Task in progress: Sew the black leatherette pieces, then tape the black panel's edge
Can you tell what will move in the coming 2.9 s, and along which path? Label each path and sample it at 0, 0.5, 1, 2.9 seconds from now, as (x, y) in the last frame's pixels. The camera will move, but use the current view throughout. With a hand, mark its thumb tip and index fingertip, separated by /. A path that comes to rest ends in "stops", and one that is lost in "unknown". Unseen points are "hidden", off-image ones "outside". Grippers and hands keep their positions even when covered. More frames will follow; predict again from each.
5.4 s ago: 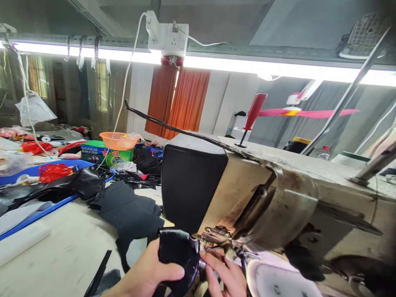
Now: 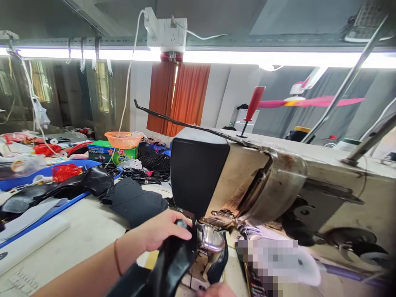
black leatherette piece: (173, 262) (182, 258) (182, 258) (186, 256)
left hand: (188, 239)/(191, 228) (199, 244)/(210, 223) (200, 240)/(200, 236) (209, 225)/(207, 210)

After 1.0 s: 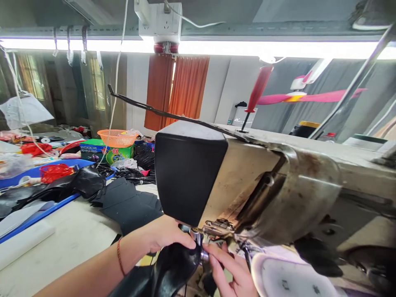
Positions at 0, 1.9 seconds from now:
left hand: (194, 249)/(195, 244) (205, 232)/(203, 213)

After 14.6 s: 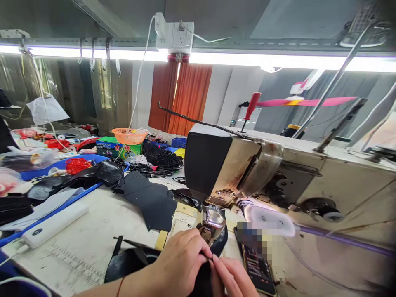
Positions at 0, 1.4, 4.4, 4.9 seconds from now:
black leatherette piece: (201, 279) (199, 229) (195, 227) (196, 221)
left hand: (199, 255)/(209, 257) (211, 211)/(218, 211) unknown

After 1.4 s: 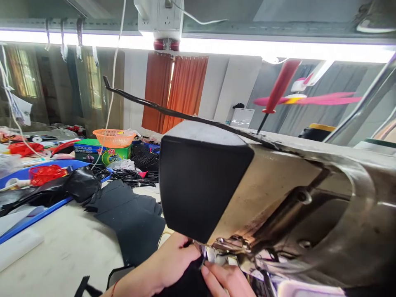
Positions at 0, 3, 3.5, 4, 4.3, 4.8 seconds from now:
black leatherette piece: (189, 282) (184, 271) (185, 265) (185, 262) (185, 257) (186, 257)

